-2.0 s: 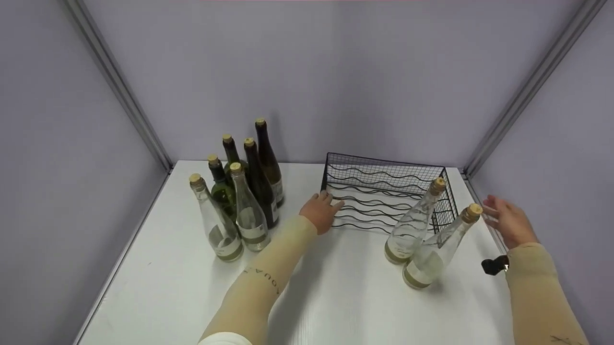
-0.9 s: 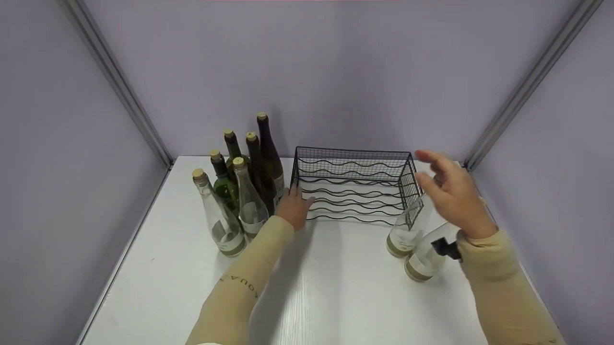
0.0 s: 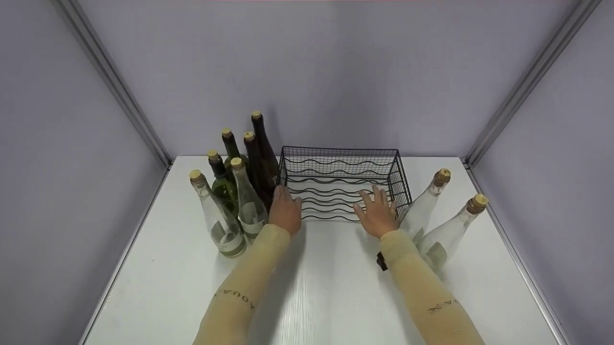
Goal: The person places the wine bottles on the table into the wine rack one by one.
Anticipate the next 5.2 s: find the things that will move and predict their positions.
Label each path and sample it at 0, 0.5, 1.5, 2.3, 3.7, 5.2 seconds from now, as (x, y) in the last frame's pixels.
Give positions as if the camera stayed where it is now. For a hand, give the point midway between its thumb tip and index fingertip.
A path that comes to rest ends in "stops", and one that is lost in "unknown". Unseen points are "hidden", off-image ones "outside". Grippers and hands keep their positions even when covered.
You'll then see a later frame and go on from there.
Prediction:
clear corked wine bottle: (221, 219) (221, 219) (221, 219) (221, 219) (232, 216) (240, 228)
left hand: (294, 206) (295, 205) (295, 206) (301, 226) (225, 224) (246, 236)
right hand: (356, 198) (356, 199) (356, 198) (360, 206) (369, 237) (369, 236)

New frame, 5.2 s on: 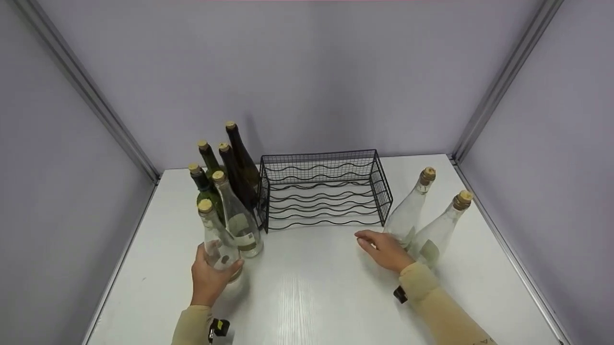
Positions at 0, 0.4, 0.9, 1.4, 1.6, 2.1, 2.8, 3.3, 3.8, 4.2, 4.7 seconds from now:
clear corked wine bottle: (220, 245) (244, 245) (274, 239) (292, 254) (296, 258) (302, 266) (310, 265) (313, 265) (326, 253) (332, 244) (337, 234)
left hand: (229, 251) (251, 252) (276, 250) (289, 257) (291, 260) (297, 267) (307, 264) (312, 265) (305, 209) (297, 191) (293, 192)
right hand: (355, 239) (353, 238) (351, 236) (355, 230) (360, 223) (338, 250) (326, 263) (329, 265) (343, 256) (350, 252) (351, 245)

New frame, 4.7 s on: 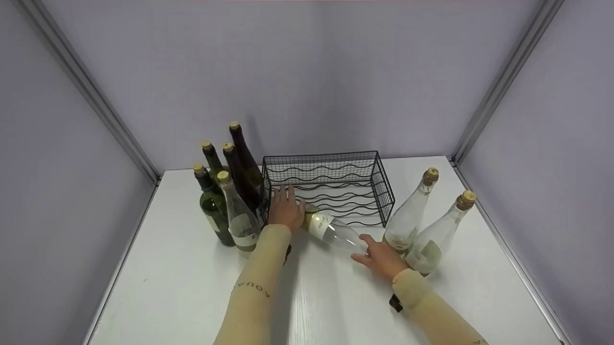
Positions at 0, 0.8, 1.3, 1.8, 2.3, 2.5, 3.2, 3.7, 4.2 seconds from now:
clear corked wine bottle: (340, 235) (350, 214) (361, 205) (367, 207) stops
right hand: (354, 246) (361, 234) (365, 225) (371, 222) stops

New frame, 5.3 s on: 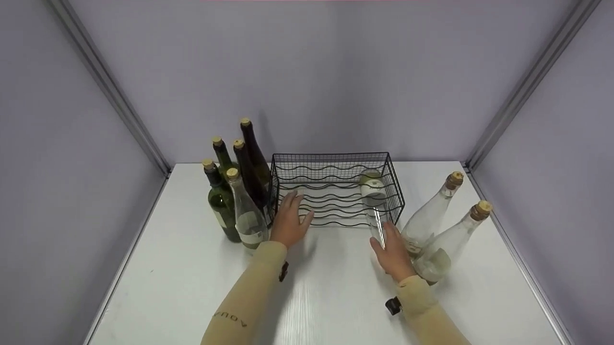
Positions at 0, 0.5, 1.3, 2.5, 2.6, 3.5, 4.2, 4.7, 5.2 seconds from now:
clear corked wine bottle: (248, 218) (248, 218) (249, 217) (253, 223) (254, 225) (259, 235) stops
left hand: (306, 203) (297, 237) (245, 236) (253, 207) (254, 210) (260, 223) (261, 240) (265, 249) (268, 250)
right hand: (376, 230) (376, 234) (374, 241) (370, 241) (369, 241) (369, 242) stops

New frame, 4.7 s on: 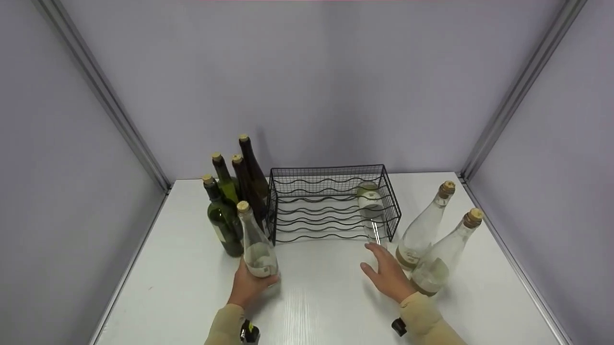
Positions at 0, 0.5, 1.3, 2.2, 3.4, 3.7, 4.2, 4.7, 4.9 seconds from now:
clear corked wine bottle: (258, 249) (257, 249) (269, 243) (275, 240) (300, 259) (309, 266) (317, 274) (321, 278) (322, 280)
left hand: (265, 263) (267, 263) (270, 265) (272, 261) (272, 263) (277, 271) (279, 281) (286, 286) (287, 289)
right hand: (362, 254) (363, 255) (361, 256) (361, 252) (377, 224) (357, 237) (330, 275) (331, 281) (332, 284)

